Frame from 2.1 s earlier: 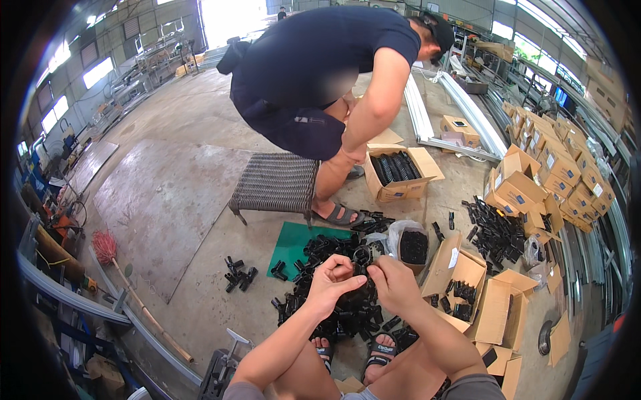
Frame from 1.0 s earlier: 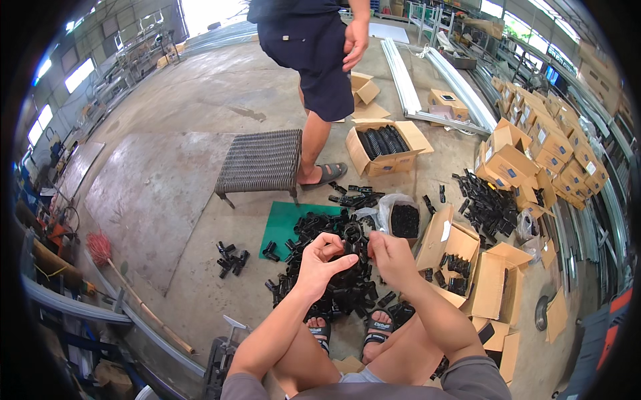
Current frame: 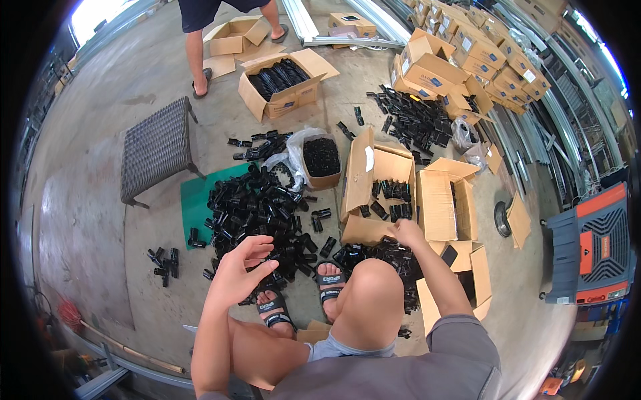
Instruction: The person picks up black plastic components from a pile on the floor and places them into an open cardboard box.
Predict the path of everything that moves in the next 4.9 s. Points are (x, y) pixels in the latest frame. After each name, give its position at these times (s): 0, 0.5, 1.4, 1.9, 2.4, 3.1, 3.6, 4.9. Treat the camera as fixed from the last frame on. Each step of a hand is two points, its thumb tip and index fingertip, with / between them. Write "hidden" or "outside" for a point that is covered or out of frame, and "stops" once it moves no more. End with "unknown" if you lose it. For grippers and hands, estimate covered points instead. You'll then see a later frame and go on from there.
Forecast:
black pipe joint clamp: hidden hidden (354, 196) (251, 222) (259, 215) (270, 230) (273, 242) (269, 239)
left hand: (275, 264)/(270, 239) (274, 262)/(271, 238) (288, 245)/(299, 240) (236, 225)/(241, 203) (268, 232)/(242, 199) (284, 250)/(264, 206) (288, 260)/(265, 216) (280, 256)/(260, 222)
right hand: (388, 227)/(396, 228) (375, 214)/(391, 203) (356, 206)/(359, 193) (262, 225)/(260, 211) (268, 214)/(268, 203) (274, 213)/(271, 200) (269, 223)/(264, 211) (264, 226)/(263, 220)

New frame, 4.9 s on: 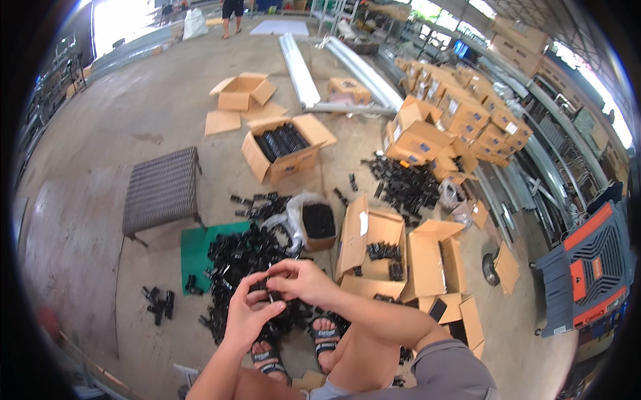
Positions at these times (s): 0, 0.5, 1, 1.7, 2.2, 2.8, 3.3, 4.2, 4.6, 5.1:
black pipe joint clamp: (272, 291) (245, 289) (245, 294) (259, 282) (263, 287) (271, 290) (256, 282) (219, 280) stops
left hand: (283, 307)/(265, 276) (258, 295)/(238, 268) (253, 303)/(246, 276) (266, 295)/(261, 263) (268, 304)/(256, 257) (272, 305)/(260, 274) (264, 297)/(245, 288) (228, 293)/(211, 292) (233, 293)/(216, 290) (233, 294)/(217, 290)
right hand: (269, 280)/(267, 274) (318, 214)/(317, 216) (315, 236)/(314, 234) (299, 216)/(300, 212) (270, 288)/(266, 283) (271, 300)/(270, 296) (284, 254)/(279, 250) (281, 242)/(281, 240) (285, 244)/(283, 241) (289, 225)/(290, 227)

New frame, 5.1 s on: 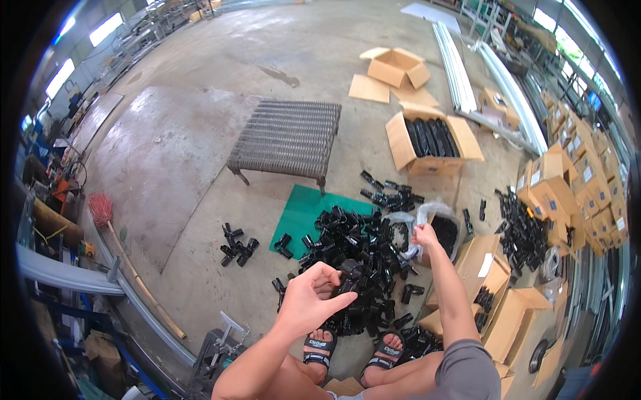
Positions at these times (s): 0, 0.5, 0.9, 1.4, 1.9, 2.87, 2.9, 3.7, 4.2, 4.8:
black pipe joint clamp: (348, 277) (373, 271) (389, 294) (393, 288) (396, 293) (399, 305) (401, 307) hidden hidden hidden
left hand: (352, 298)/(335, 286) (372, 286)/(360, 278) (386, 307)/(372, 294) (396, 314)/(375, 304) (395, 316)/(378, 301) (402, 322)/(387, 310) (404, 323)/(390, 312) (390, 330)/(395, 313) (379, 322)/(384, 307) (375, 321)/(380, 307)
right hand: (413, 227)/(412, 228) (418, 280)/(415, 273) (417, 306)/(419, 295) (411, 303)/(411, 291) (410, 309)/(413, 304) (422, 302)/(425, 285) (425, 302)/(427, 282) (473, 320)/(475, 324) (473, 318)/(476, 317) (460, 306)/(468, 303)

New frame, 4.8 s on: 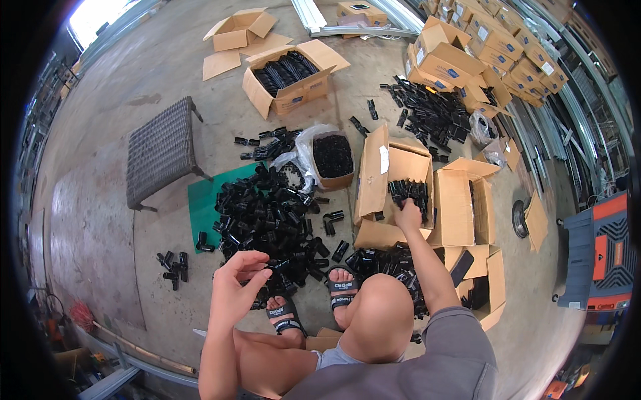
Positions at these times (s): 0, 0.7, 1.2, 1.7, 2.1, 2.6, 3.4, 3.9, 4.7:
black pipe joint clamp: hidden hidden hidden (394, 201) (382, 192) (303, 227) (308, 231) (307, 233) (306, 248)
left hand: (267, 273)/(264, 257) (280, 270)/(276, 252) (290, 265)/(285, 246) (298, 288)/(297, 264) (312, 268)/(296, 224) (300, 246)/(286, 216) (315, 262)/(314, 251) (317, 259)/(309, 230) (312, 277)/(304, 245)
right hand: (397, 209)/(404, 202) (374, 201)/(378, 192) (372, 199)/(379, 190) (391, 196)/(393, 193) (379, 201)/(377, 187) (308, 223)/(300, 211) (306, 221)/(304, 209) (309, 224)/(303, 203) (314, 235)/(306, 221)

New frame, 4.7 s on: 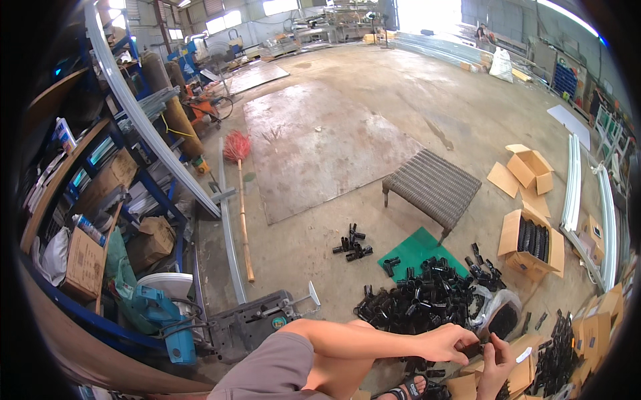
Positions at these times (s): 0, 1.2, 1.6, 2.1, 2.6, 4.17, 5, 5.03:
black pipe joint clamp: (476, 346) (435, 329) (439, 326) (445, 323) (452, 320) (457, 317) (444, 307) (444, 306)
left hand: (461, 362)/(475, 344) (424, 335)/(432, 322) (427, 332)/(436, 319) (432, 327)/(443, 315) (435, 328)/(453, 307) (445, 326)/(453, 310) (437, 315)/(439, 303) (437, 314)/(439, 302)
right hand: (488, 345)/(491, 335) (491, 326)/(492, 325) (501, 317)/(504, 319) (471, 323)/(466, 316) (455, 323)/(456, 320) (472, 319)/(474, 315) (467, 311)/(466, 309) (467, 309)/(466, 308)

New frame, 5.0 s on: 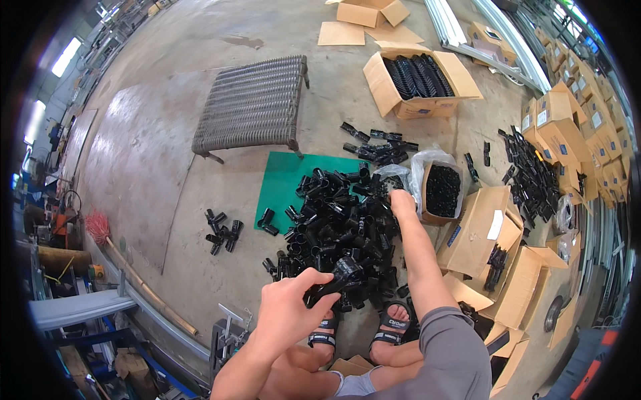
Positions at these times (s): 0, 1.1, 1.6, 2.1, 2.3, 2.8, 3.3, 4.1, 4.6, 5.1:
black pipe joint clamp: (337, 278) (371, 279) (376, 283) (381, 279) (381, 282) (389, 290) (386, 287) (392, 287) (408, 310) hidden
left hand: (334, 296)/(324, 279) (366, 301)/(356, 281) (371, 308)/(361, 290) (373, 301)/(365, 284) (372, 302)/(364, 285) (378, 310)/(369, 296) (377, 312)/(369, 297) (380, 310)/(374, 294) (408, 336)/(407, 305) (382, 353)/(399, 323)
right hand: (393, 196)/(391, 194) (391, 290)/(393, 274) (395, 291)/(395, 277) (400, 294)/(401, 276) (400, 300)/(401, 280) (405, 302)/(406, 294) (398, 305)/(401, 298) (405, 302)/(404, 295) (420, 286)/(425, 283) (479, 290)/(487, 292)

